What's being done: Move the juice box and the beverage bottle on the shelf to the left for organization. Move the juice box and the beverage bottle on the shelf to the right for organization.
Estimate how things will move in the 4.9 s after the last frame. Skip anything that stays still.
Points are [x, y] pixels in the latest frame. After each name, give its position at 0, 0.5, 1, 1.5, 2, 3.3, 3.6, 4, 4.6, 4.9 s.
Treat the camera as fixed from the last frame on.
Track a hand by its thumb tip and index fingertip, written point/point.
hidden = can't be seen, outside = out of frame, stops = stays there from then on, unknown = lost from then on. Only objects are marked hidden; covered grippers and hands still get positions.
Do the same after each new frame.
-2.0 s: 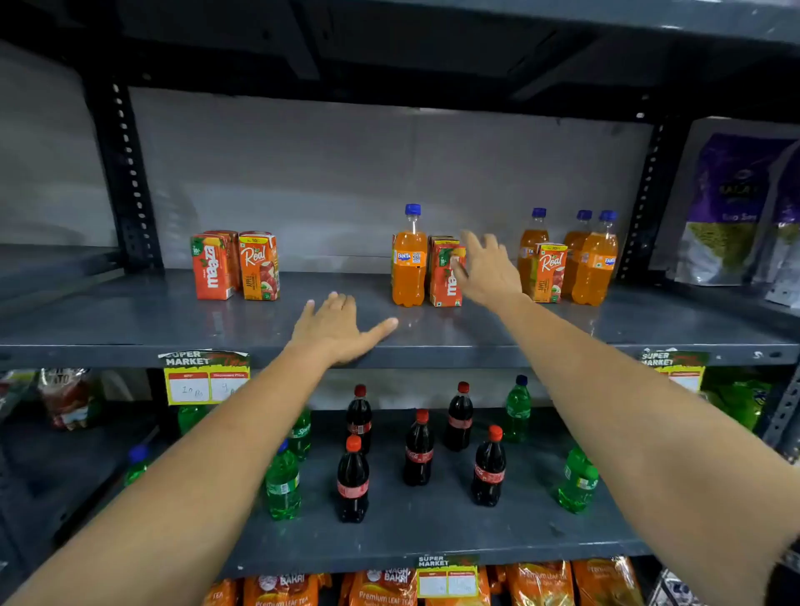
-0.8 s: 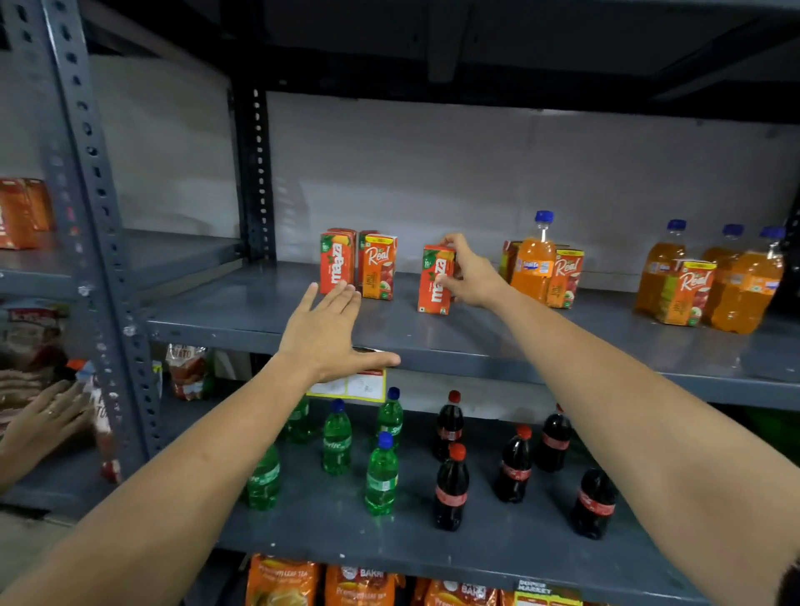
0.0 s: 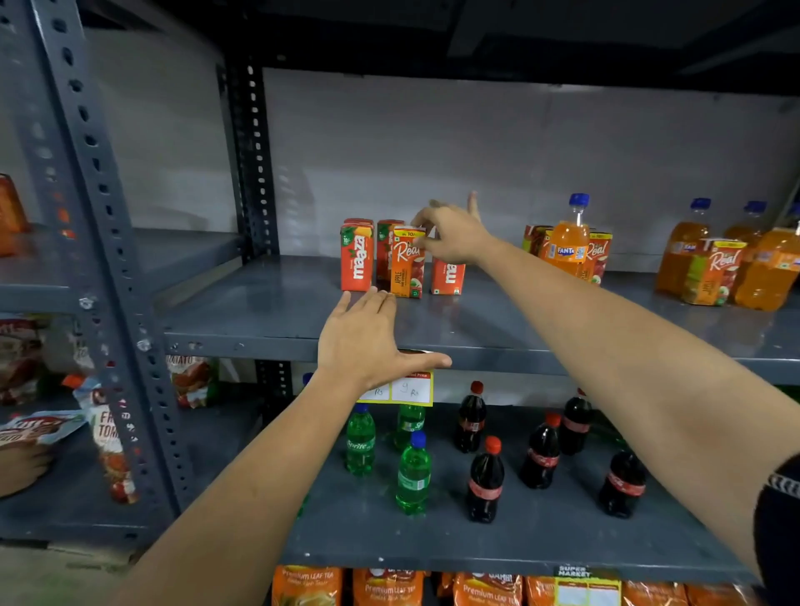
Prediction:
orange Real juice box: [406, 262] [546, 287] [617, 276] [607, 270] stops
orange Fanta bottle: [570, 247] [570, 247] [570, 247] [570, 247] [575, 257] [676, 252] stops
orange Real juice box: [714, 271] [714, 271] [714, 271] [714, 271] [714, 271] [714, 274] [707, 294] [572, 277] [564, 269] [564, 269]
left hand: [447, 354]/[388, 299] [493, 364]/[427, 286] [634, 359]/[545, 280] [631, 357]/[543, 282] [633, 357]/[544, 284] [725, 377]/[634, 291] [625, 372]/[533, 307] [577, 365]/[490, 332] [540, 362]/[463, 301] [429, 357]/[368, 299]
right hand: [416, 239]/[417, 225] [575, 264]/[563, 243] [638, 255]/[626, 236] [601, 239]/[601, 210] [576, 239]/[592, 231] [725, 263]/[707, 237] [713, 274]/[692, 253] [575, 260]/[568, 243] [542, 254]/[536, 213] [460, 251]/[457, 212]

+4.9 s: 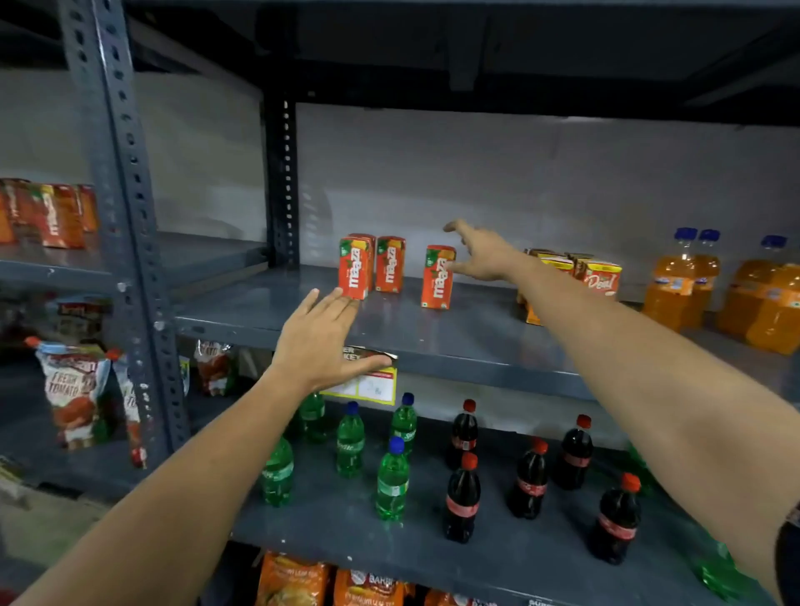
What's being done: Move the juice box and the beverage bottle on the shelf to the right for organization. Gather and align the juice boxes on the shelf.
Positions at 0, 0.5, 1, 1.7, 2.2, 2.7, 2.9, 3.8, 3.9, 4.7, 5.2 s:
red Maaza juice box: [438, 277] [398, 274] [393, 273] [387, 272] stops
orange Real juice box: [600, 282] [600, 282] [600, 282] [600, 282] [600, 282] [600, 282] [600, 282] [594, 296] stops
left hand: [391, 359]/[351, 304] [380, 355]/[345, 313] [340, 262]/[329, 264] [353, 284]/[344, 268] [353, 285]/[344, 270] [352, 284]/[324, 270] [352, 285]/[319, 281] [554, 316]/[520, 288] [557, 324]/[525, 296] [560, 321]/[536, 308] [561, 320]/[535, 305]
right hand: [445, 268]/[448, 232] [400, 271]/[398, 240] [398, 263]/[425, 240] [386, 284]/[397, 269] [387, 284]/[399, 267] [406, 273]/[417, 262] [421, 290]/[434, 293] [592, 309]/[624, 286] [592, 312]/[620, 294] [603, 317]/[612, 299] [601, 316]/[612, 299]

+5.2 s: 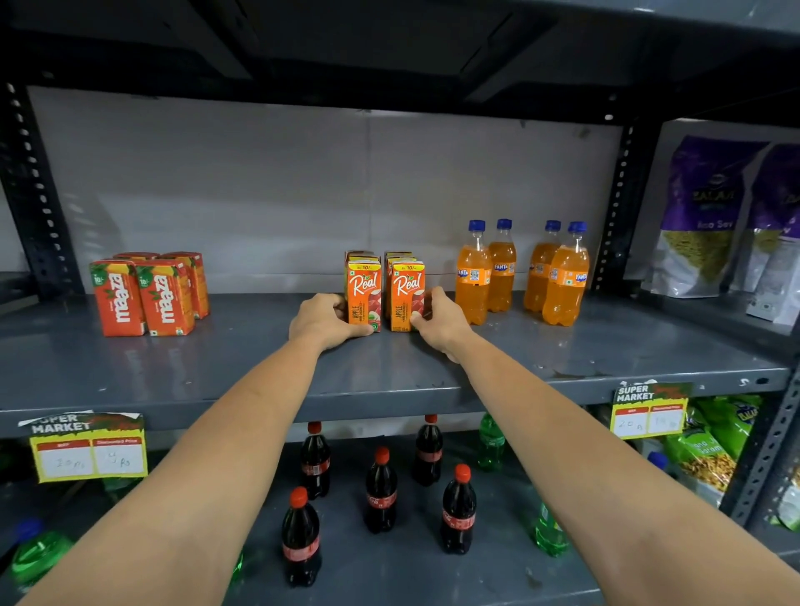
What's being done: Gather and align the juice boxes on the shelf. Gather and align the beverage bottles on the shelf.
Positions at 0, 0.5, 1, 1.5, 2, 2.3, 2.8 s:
orange Fanta bottle: [472, 276] [472, 276] [472, 276] [469, 274] [507, 276] [510, 275] [514, 276]
left hand: [375, 326]/[353, 312] [385, 333]/[357, 342] [477, 327]/[467, 320] [488, 314]/[457, 295] [528, 316]/[485, 290] [535, 314]/[489, 287] [544, 318]/[491, 294]
right hand: [413, 315]/[425, 295] [428, 317]/[441, 312] [567, 304]/[581, 298] [547, 310]/[573, 293] [538, 313]/[557, 297] [541, 313]/[559, 299] [540, 312]/[564, 298]

